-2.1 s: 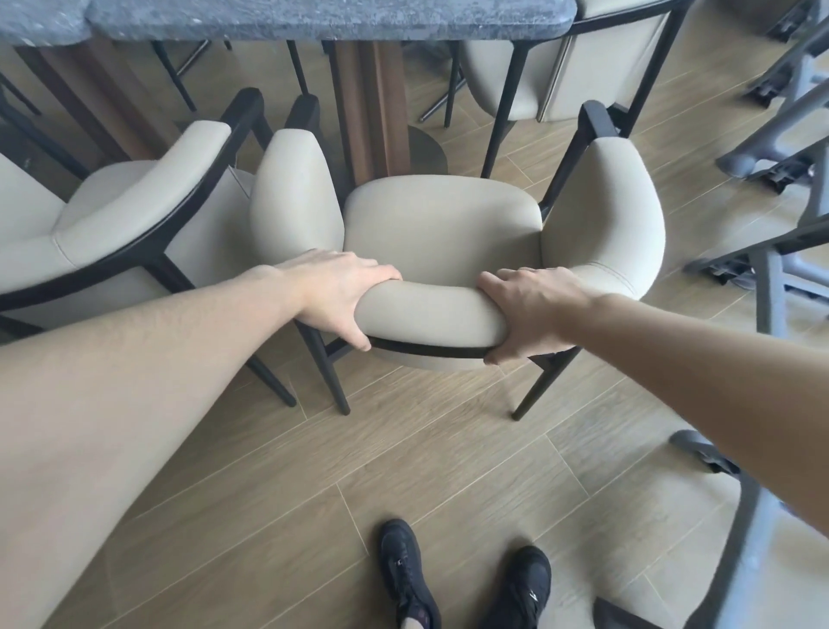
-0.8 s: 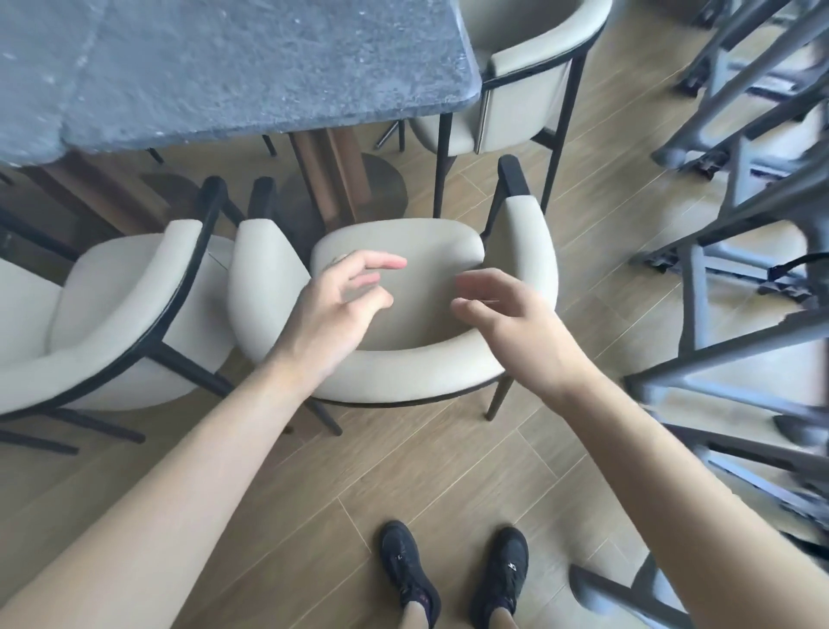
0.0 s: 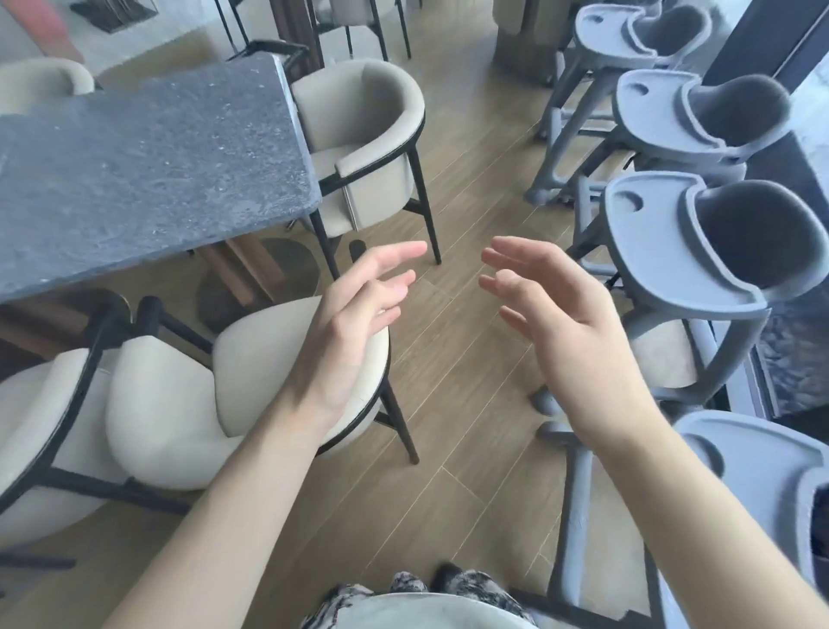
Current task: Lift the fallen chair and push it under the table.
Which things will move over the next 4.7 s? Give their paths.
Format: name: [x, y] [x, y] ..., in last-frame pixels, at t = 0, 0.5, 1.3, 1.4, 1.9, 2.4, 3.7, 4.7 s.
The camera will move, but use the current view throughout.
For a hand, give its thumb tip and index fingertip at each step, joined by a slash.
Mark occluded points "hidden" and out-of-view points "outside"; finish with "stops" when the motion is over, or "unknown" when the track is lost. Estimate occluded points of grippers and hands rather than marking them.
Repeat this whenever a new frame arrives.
left hand: [401, 293]/[436, 250] [463, 161]/[489, 155] outside outside outside outside outside outside
right hand: [499, 276]/[488, 248] [555, 204]/[546, 182] [486, 5]/outside [484, 0]/outside outside outside outside outside

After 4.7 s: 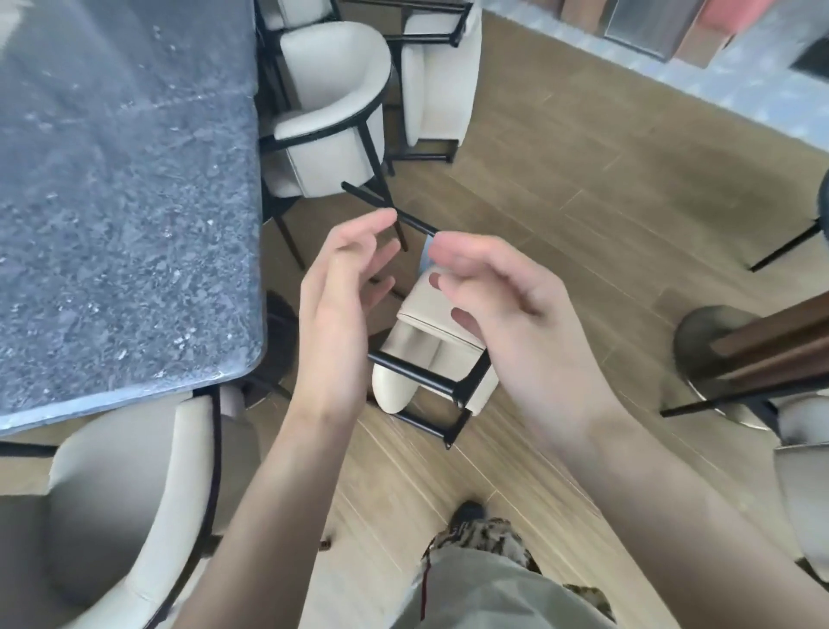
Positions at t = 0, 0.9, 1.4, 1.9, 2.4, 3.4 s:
left hand: [365, 239]/[403, 216] [647, 166]/[648, 134] [601, 106]/[604, 73] [541, 127]/[539, 99] [596, 119]/[577, 108] [545, 281]/[529, 298]
right hand: [450, 280]/[432, 241] [748, 161]/[720, 121] [685, 110]/[652, 80] [638, 95]/[602, 75] [627, 107]/[597, 96] [558, 274]/[525, 278]

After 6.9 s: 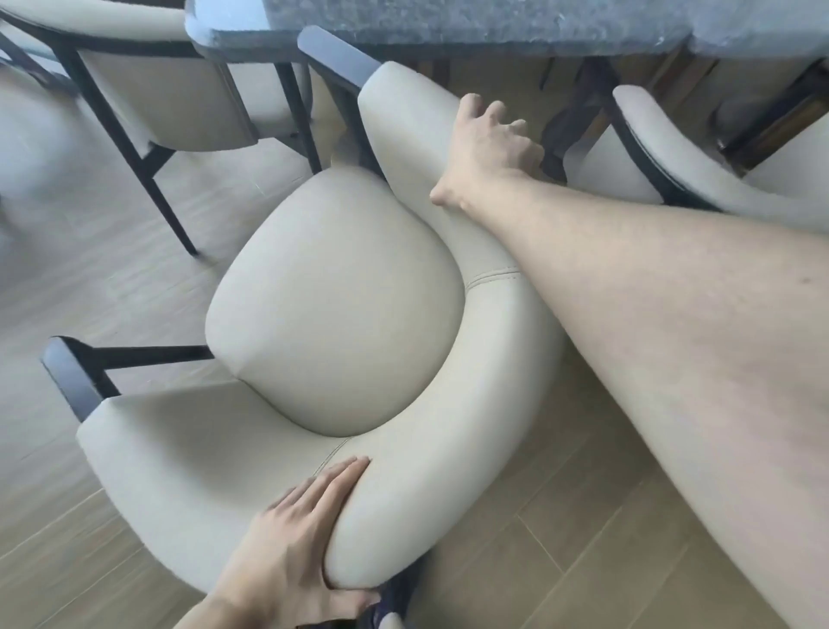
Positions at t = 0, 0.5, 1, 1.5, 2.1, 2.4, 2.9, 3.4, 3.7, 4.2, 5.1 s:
cream armchair with black frame: [363, 331] [384, 315] [373, 329] [371, 330] [429, 308] [442, 306] [460, 294] [453, 263] [451, 256] [461, 222] [463, 204]
left hand: [389, 607]/[373, 461] [428, 529]/[402, 422] [400, 573]/[385, 455] [364, 578]/[374, 451] [427, 493]/[452, 393] [448, 466]/[481, 378] [382, 396]/[438, 326] [424, 370]/[439, 291] [421, 364]/[416, 305] [453, 324]/[442, 274] [446, 297]/[436, 253]

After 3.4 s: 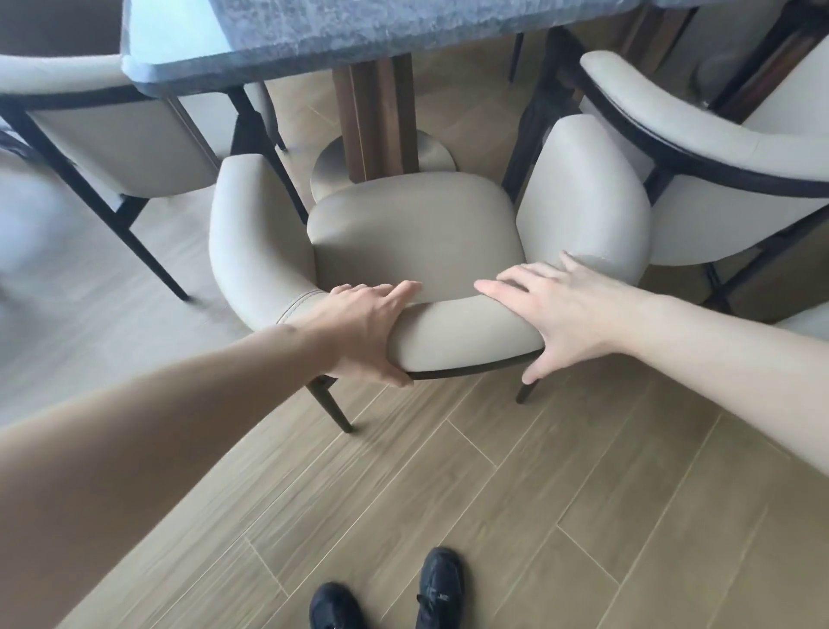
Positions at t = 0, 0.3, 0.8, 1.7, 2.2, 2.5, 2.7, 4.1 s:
cream armchair with black frame: [427, 266] [425, 258] [432, 219] [430, 199] [419, 205] [422, 201] [423, 191] outside
left hand: [412, 390]/[418, 298] [407, 383]/[394, 318] [436, 333]/[420, 280] [425, 305]/[410, 258] [420, 306]/[402, 260] [427, 302]/[407, 257] [438, 290]/[417, 243] outside
right hand: [518, 385]/[481, 284] [533, 374]/[507, 295] [554, 316]/[524, 248] [532, 291]/[513, 226] [531, 292]/[494, 231] [536, 284]/[500, 225] [540, 280]/[505, 220] outside

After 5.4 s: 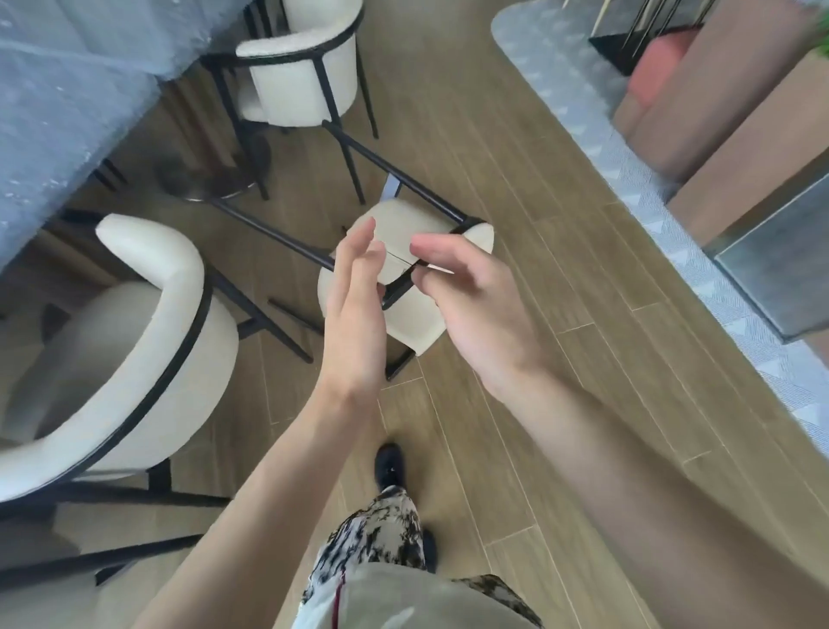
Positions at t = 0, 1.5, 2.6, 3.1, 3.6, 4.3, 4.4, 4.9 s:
cream armchair with black frame: [408, 272] [408, 272] [408, 272] [408, 272] [408, 272] [408, 272] [386, 263] [385, 266]
left hand: [372, 245]/[378, 212] [434, 20]/[432, 16] [545, 129]/[526, 119] [524, 125]/[503, 121] [458, 159]/[434, 145] [457, 248]/[430, 230] [454, 253]/[427, 234] [446, 265]/[432, 254]
right hand: [420, 275]/[406, 238] [456, 49]/[443, 37] [525, 145]/[511, 140] [500, 141]/[486, 136] [463, 166]/[449, 163] [460, 249]/[442, 233] [459, 254]/[442, 238] [467, 258]/[446, 241]

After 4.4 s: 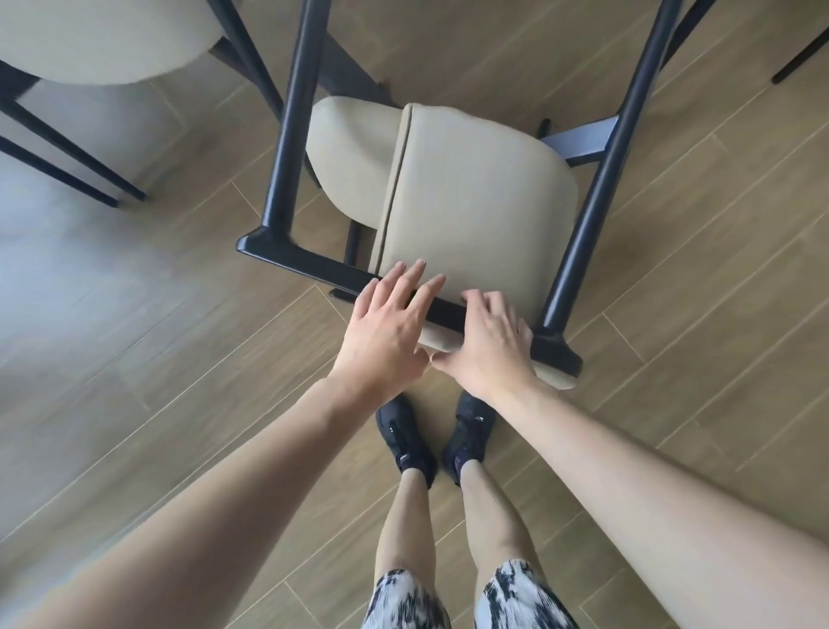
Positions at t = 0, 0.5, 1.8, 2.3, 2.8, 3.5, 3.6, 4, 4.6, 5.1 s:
cream armchair with black frame: [453, 214] [457, 216] [459, 236] [503, 303] [514, 171] [512, 125] [513, 124] [519, 98] [495, 19] outside
left hand: [418, 341]/[437, 266] [408, 330]/[422, 293] [418, 336]/[437, 291] [461, 119]/[520, 15] outside outside outside [608, 366]/[603, 218] [638, 218]/[602, 127] [648, 146]/[597, 84]
right hand: [426, 352]/[463, 299] [449, 364]/[466, 309] [488, 368]/[493, 305] [593, 161]/[571, 78] outside outside outside outside outside outside

